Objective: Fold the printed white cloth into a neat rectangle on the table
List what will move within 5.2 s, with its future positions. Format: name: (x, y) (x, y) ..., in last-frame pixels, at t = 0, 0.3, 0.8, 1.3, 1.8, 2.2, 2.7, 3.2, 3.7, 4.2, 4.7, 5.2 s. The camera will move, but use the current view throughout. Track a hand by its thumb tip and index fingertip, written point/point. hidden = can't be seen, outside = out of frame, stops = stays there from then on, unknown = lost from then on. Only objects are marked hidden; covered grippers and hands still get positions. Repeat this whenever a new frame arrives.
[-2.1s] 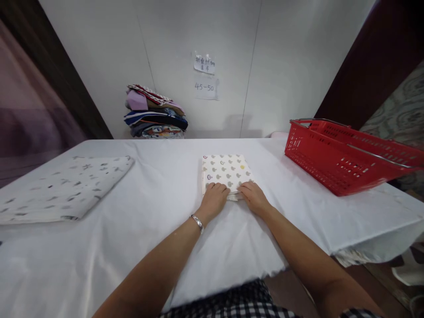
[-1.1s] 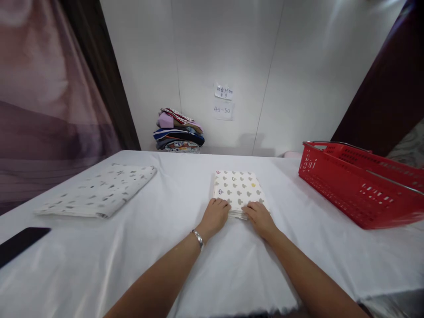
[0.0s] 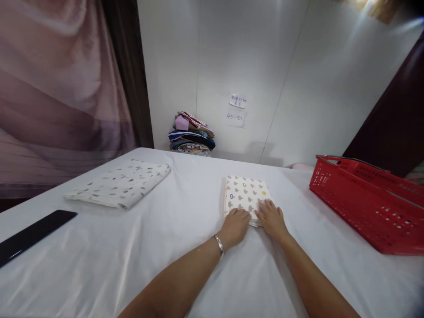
folded white cloth with gray and yellow print: (247, 198) (248, 198) (248, 200) (255, 206) stops
left hand: (248, 225)/(252, 222) (243, 213)/(239, 219) (233, 209)/(228, 196) (259, 237)/(253, 219) (240, 212)/(238, 211) (236, 204)/(234, 204) (239, 204)/(238, 207) (240, 206)/(239, 209) (242, 207)/(240, 213) (239, 203)/(240, 211) (238, 207)/(239, 211) (237, 205)/(236, 206)
right hand: (258, 211)/(258, 203) (258, 214)/(258, 206) (262, 209)/(265, 203) (255, 205)/(253, 198) (249, 210)/(247, 204) (250, 210)/(248, 204) (247, 216)/(245, 210) (249, 212)/(245, 210) (249, 216)/(244, 212) (252, 210)/(247, 208) (248, 215)/(244, 214) (249, 214)/(245, 212)

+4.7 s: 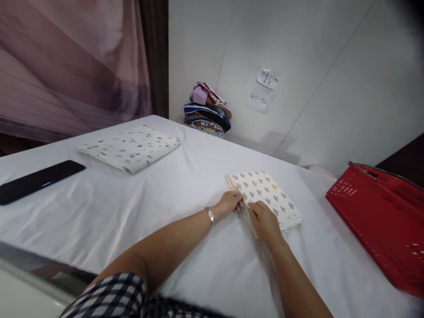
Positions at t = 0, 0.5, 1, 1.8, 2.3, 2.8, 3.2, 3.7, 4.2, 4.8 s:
left hand: (242, 197)/(242, 202) (241, 196)/(240, 196) (246, 190)/(241, 196) (240, 192)/(233, 185) (241, 191)/(238, 190) (246, 192)/(244, 196) (245, 195)/(244, 199) (243, 196)/(241, 193) stops

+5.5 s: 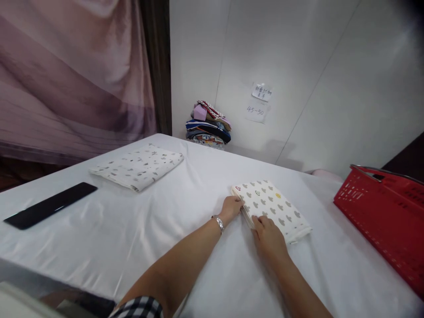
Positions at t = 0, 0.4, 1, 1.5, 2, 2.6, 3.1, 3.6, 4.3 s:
folded white cloth with gray and yellow print: (270, 210) (269, 210) (272, 208) (274, 209) (268, 208) (239, 212) stops
left hand: (243, 203)/(243, 207) (242, 202)/(237, 196) (243, 199)/(242, 200) (241, 203)/(240, 194) (232, 200)/(237, 200) (197, 219)/(202, 211) (217, 235)/(225, 217) (219, 237)/(225, 218) (226, 206)/(225, 195)
right hand: (257, 228)/(252, 217) (260, 238)/(254, 223) (280, 247)/(267, 230) (289, 248)/(281, 233) (282, 248)/(271, 232) (263, 258)/(249, 243) (250, 251)/(244, 231) (238, 252)/(235, 228) (235, 215)/(237, 200)

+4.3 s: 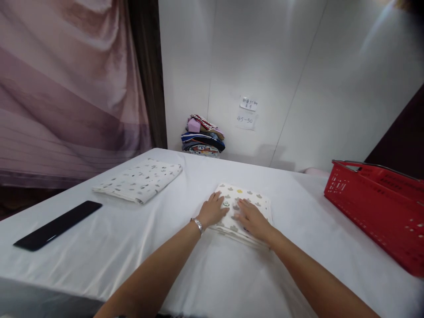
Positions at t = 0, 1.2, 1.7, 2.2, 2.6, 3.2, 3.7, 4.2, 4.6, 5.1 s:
folded white cloth with gray and yellow print: (241, 213) (243, 217) (244, 216) (243, 217) (244, 217) (237, 217) (232, 214) (232, 210) stops
left hand: (227, 209)/(225, 199) (226, 209)/(224, 198) (226, 209)/(224, 198) (226, 209)/(224, 199) (227, 209)/(224, 199) (216, 199)/(211, 195) (210, 198)/(207, 198) (212, 197)/(207, 199) (216, 205)/(216, 200) (222, 220)/(224, 222)
right hand: (236, 215)/(237, 202) (225, 191)/(225, 185) (242, 188)/(244, 195) (237, 186)/(239, 194) (234, 187)/(236, 193) (233, 186)/(237, 191) (234, 187)/(238, 193) (251, 204)/(250, 200) (243, 237)/(237, 226) (248, 234)/(241, 229)

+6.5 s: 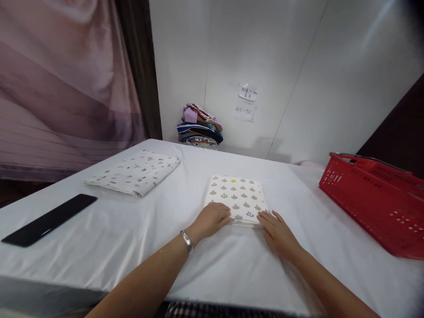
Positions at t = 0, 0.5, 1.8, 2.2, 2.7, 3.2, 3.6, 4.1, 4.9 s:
folded white cloth with gray and yellow print: (235, 199) (235, 199) (236, 201) (234, 200) (221, 198) (222, 197) stops
left hand: (233, 220)/(234, 220) (230, 216)/(231, 206) (213, 198)/(207, 190) (212, 200)/(207, 189) (200, 191)/(194, 180) (213, 198)/(213, 193) (248, 223)/(246, 218) (246, 216)/(244, 221) (247, 221)/(248, 221)
right hand: (267, 228)/(256, 218) (239, 228)/(236, 210) (219, 185)/(223, 176) (213, 186)/(216, 178) (237, 197)/(236, 187) (255, 206)/(255, 207) (250, 216)/(253, 220) (249, 217)/(251, 221) (250, 223)/(251, 224)

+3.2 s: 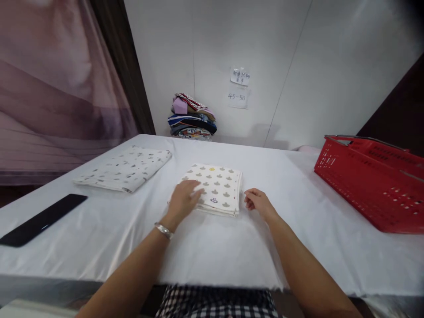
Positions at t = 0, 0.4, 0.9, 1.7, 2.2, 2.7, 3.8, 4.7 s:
left hand: (201, 189)/(201, 184) (237, 211)/(236, 206) (235, 204)/(233, 209) (235, 209)/(237, 209) (235, 209)/(235, 210) (231, 202)/(233, 202) (235, 213)/(235, 211) (234, 187)/(234, 187)
right hand: (244, 194)/(245, 195) (239, 204)/(242, 208) (238, 206)/(240, 209) (238, 211)/(240, 212) (239, 206)/(240, 203) (238, 205)/(241, 210) (238, 186)/(241, 190) (237, 186)/(239, 190)

